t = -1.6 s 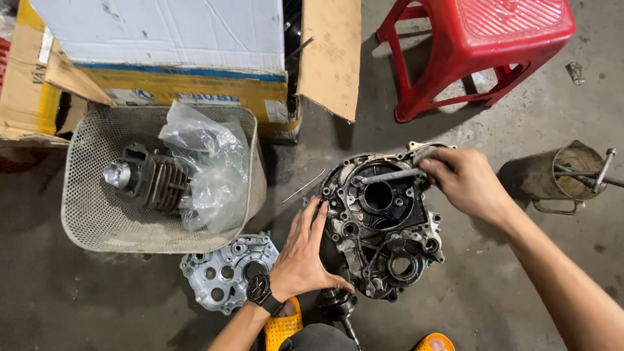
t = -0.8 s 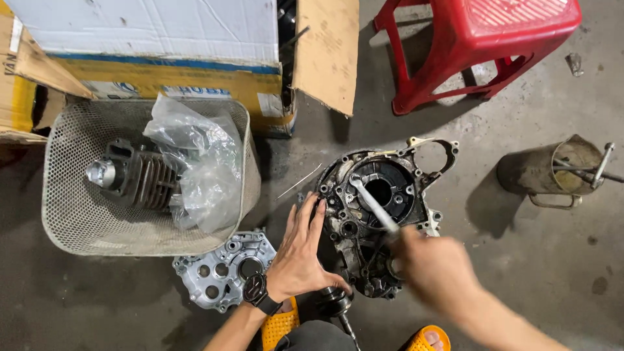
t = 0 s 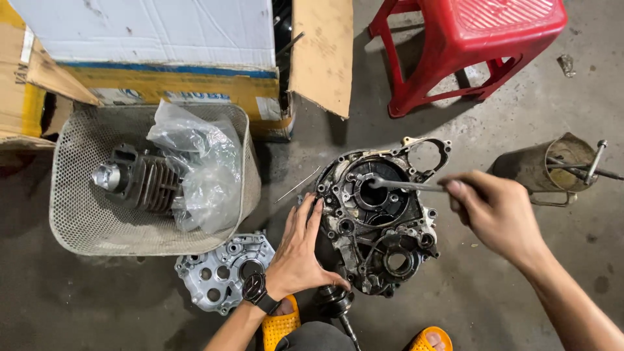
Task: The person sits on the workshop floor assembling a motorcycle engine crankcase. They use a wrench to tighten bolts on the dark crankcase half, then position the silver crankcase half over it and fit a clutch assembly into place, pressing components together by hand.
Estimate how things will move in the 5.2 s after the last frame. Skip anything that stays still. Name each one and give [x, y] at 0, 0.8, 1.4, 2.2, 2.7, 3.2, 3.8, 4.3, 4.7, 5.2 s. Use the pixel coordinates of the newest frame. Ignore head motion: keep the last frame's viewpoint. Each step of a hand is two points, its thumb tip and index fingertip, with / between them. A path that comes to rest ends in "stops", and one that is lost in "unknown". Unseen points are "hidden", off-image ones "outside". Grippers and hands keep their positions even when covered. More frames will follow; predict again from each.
silver open-end wrench: [411, 186] [389, 163] [368, 210] [368, 208] [403, 191] [391, 179] [391, 183] [365, 211] [371, 209] [403, 190]
right hand: [451, 187]/[444, 183] [413, 148]/[418, 144] [373, 246]/[393, 246] [384, 233]/[379, 249] [439, 199]/[440, 206] [424, 178]/[430, 189] [424, 194]/[428, 183] [375, 254]/[383, 251] [380, 237]/[388, 234] [438, 203]/[439, 214]

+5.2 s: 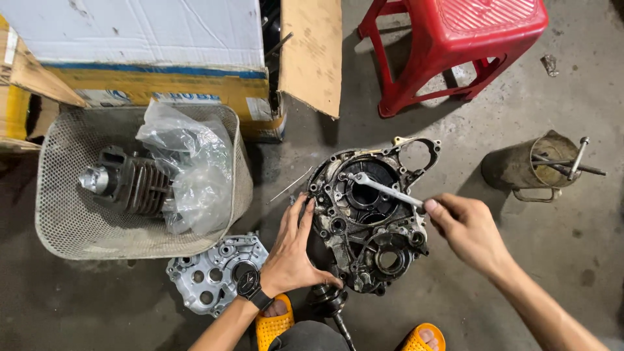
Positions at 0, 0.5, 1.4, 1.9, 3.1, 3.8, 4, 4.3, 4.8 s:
silver open-end wrench: [393, 192] [380, 179] [373, 196] [359, 207] [389, 191] [379, 176] stops
right hand: [427, 204]/[428, 215] [408, 176]/[409, 179] [403, 217]/[409, 212] [373, 249]/[381, 242] [423, 200]/[424, 199] [413, 175]/[420, 171] [397, 200]/[417, 173] [402, 242]/[414, 168] [391, 251]/[401, 172]

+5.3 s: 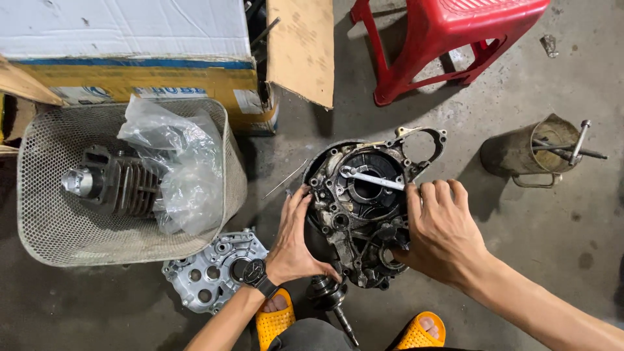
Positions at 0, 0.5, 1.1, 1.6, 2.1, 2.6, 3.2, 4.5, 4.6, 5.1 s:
silver open-end wrench: [377, 180] [372, 185] [366, 190] [365, 189] [375, 184] [373, 182] [375, 181] [365, 183] [364, 205] [448, 132]
dark crankcase half: [371, 210] [370, 207] [369, 204] [368, 198] [369, 199] [370, 197] [372, 196] [359, 197] [359, 198] [350, 201]
left hand: [339, 278]/[307, 193] [342, 278]/[306, 193] [345, 274]/[309, 191] [343, 268]/[309, 190] [351, 271]/[306, 188] [352, 268]/[308, 184] [350, 262]/[308, 183] [298, 242]/[295, 220] [295, 241]/[299, 224] [289, 234]/[290, 226]
right hand: [394, 252]/[410, 180] [394, 248]/[407, 196] [406, 232]/[401, 218] [400, 237]/[395, 218] [403, 211]/[408, 189] [401, 215]/[411, 142] [406, 210]/[414, 146] [376, 209]/[383, 233] [383, 234]/[386, 256] [462, 158]/[458, 173]

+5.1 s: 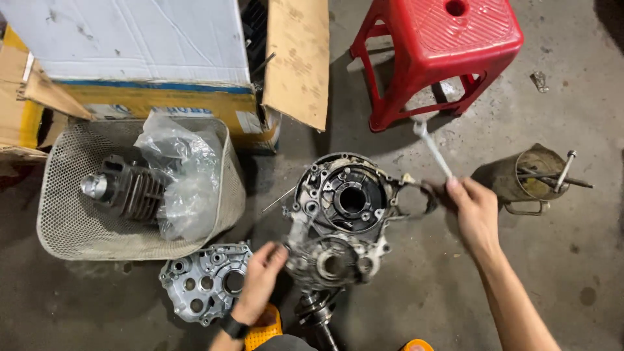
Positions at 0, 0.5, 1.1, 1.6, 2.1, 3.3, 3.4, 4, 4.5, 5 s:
silver open-end wrench: [437, 156] [471, 206] [473, 214] [417, 196] [415, 191] [409, 197] [409, 196] [412, 190] [411, 201] [415, 211]
dark crankcase half: [343, 220] [341, 208] [337, 212] [342, 214] [340, 215] [340, 215] [341, 215] stops
left hand: [285, 251]/[287, 244] [269, 209]/[279, 203] [264, 211]/[267, 193] [290, 253]/[276, 209] [284, 249]/[275, 216] [303, 257]/[280, 222] [303, 256]/[280, 220] [301, 248]/[281, 214] [302, 247]/[282, 218] [301, 251]/[281, 220]
right hand: [451, 181]/[448, 196] [484, 250]/[464, 250] [499, 246]/[490, 235] [450, 200]/[440, 202] [447, 193]/[436, 195] [435, 203]/[428, 206] [434, 207]/[428, 209] [413, 237]/[439, 190] [412, 240]/[430, 206] [417, 238]/[435, 229]

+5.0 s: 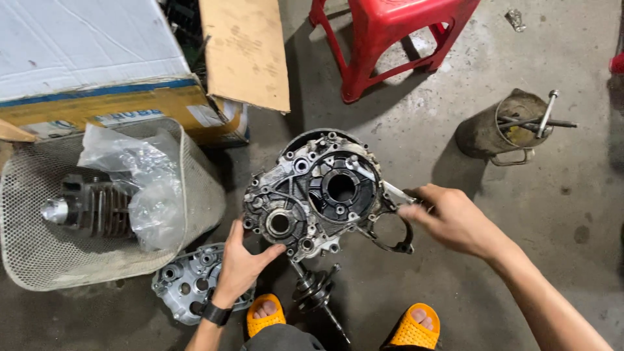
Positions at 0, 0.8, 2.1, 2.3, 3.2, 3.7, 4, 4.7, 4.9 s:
silver open-end wrench: [395, 191] [407, 183] [387, 169] [385, 163] [386, 180] [396, 169] [399, 169] [442, 189] [443, 196]
left hand: [282, 246]/[259, 217] [281, 252]/[257, 214] [281, 253]/[256, 215] [281, 252]/[257, 216] [273, 250]/[250, 205] [282, 249]/[264, 209] [279, 239]/[258, 199] [283, 236]/[263, 196] [283, 236]/[264, 197]
right hand: [399, 218]/[417, 206] [437, 197]/[433, 191] [416, 168]/[410, 180] [407, 160]/[406, 173] [409, 184]/[406, 193] [423, 173]/[418, 180] [425, 172]/[418, 180] [468, 200]/[461, 196] [476, 218]/[470, 209]

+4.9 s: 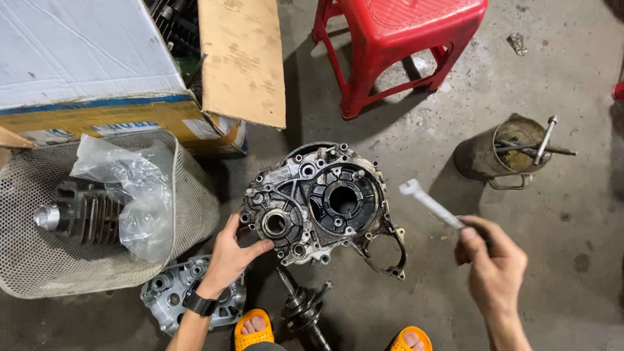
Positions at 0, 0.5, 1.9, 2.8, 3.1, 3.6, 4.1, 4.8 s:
silver open-end wrench: [436, 208] [406, 230] [362, 198] [364, 229] [456, 208] [436, 217] [401, 224] [410, 224]
left hand: [275, 244]/[258, 204] [275, 243]/[257, 204] [277, 232]/[258, 195] [270, 237]/[252, 200] [261, 234]/[233, 199] [363, 189]/[355, 182] [362, 179]/[352, 176] [366, 176]/[358, 175]
right hand: [467, 231]/[462, 221] [414, 271]/[404, 262] [366, 226]/[396, 173] [396, 242]/[401, 236] [478, 255]/[469, 244] [432, 263]/[421, 260] [416, 265]/[404, 269] [416, 265]/[404, 266]

